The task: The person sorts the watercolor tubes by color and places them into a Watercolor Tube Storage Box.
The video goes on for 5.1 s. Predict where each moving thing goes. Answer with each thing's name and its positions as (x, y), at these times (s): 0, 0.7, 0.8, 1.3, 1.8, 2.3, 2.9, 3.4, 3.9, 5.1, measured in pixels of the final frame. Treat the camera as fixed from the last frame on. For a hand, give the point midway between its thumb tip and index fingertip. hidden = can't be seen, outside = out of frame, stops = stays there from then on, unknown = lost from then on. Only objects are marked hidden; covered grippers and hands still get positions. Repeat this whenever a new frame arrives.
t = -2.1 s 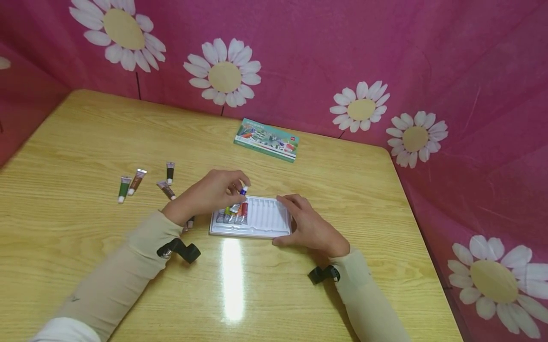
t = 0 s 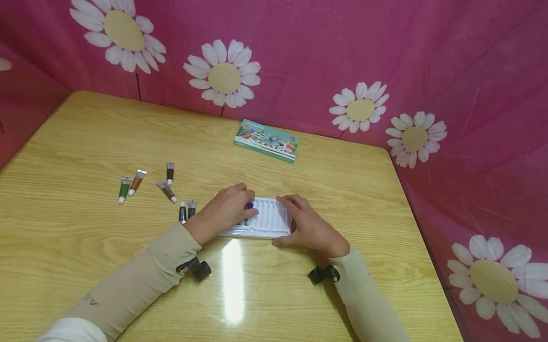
left hand: (260, 207) (259, 208) (259, 208) (258, 207) (259, 205) (259, 206) (255, 203) (246, 196) (226, 187) (195, 198)

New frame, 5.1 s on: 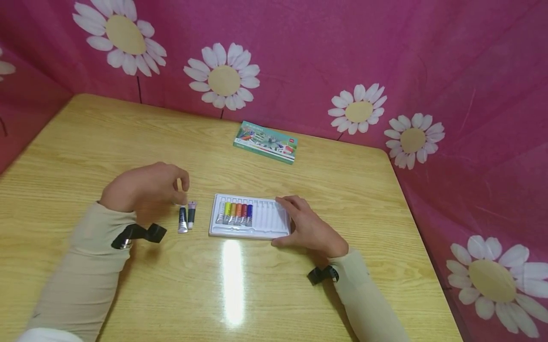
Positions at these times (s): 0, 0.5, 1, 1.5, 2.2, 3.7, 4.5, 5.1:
dark navy paint tube: (182, 218) (183, 218) (182, 219) (182, 218) (182, 214) (245, 194) (256, 200) (255, 205)
left hand: (195, 199) (195, 209) (196, 211) (198, 211) (199, 210) (258, 188) (268, 192) (266, 196)

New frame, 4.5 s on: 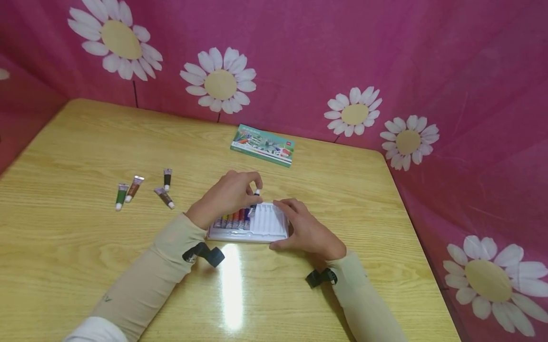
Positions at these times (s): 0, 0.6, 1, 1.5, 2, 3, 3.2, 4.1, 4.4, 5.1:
dark navy paint tube: (253, 203) (252, 208) (253, 213) stops
left hand: (266, 195) (264, 198) (265, 203) (265, 207) (260, 210) stops

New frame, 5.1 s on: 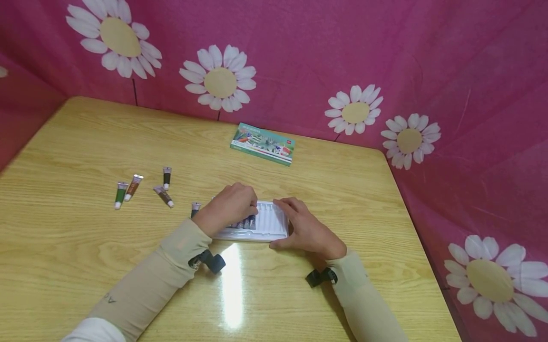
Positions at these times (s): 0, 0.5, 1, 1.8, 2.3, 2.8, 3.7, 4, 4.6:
left hand: (261, 210) (258, 211) (260, 211) (248, 193) (233, 181) (220, 173) (193, 165) (189, 173) (175, 170)

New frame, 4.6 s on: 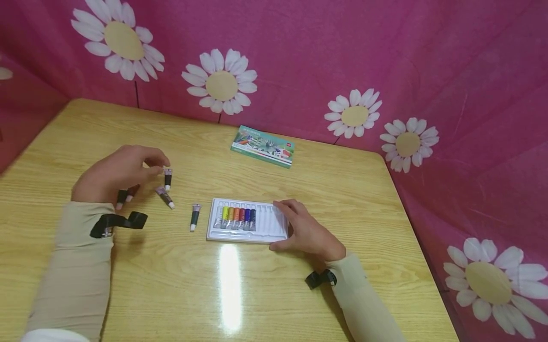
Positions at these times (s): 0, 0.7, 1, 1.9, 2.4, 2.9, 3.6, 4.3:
green paint tube: (122, 197) (122, 197) (121, 195) (118, 189) (138, 167) (168, 173) (207, 180) (235, 197)

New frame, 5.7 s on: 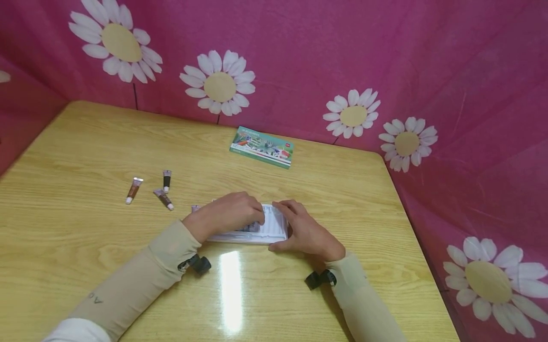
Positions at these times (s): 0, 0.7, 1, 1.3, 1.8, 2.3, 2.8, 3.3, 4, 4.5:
left hand: (265, 221) (263, 220) (262, 218) (262, 219) (263, 221) (263, 221) (262, 220) (263, 219) (255, 208) (246, 201)

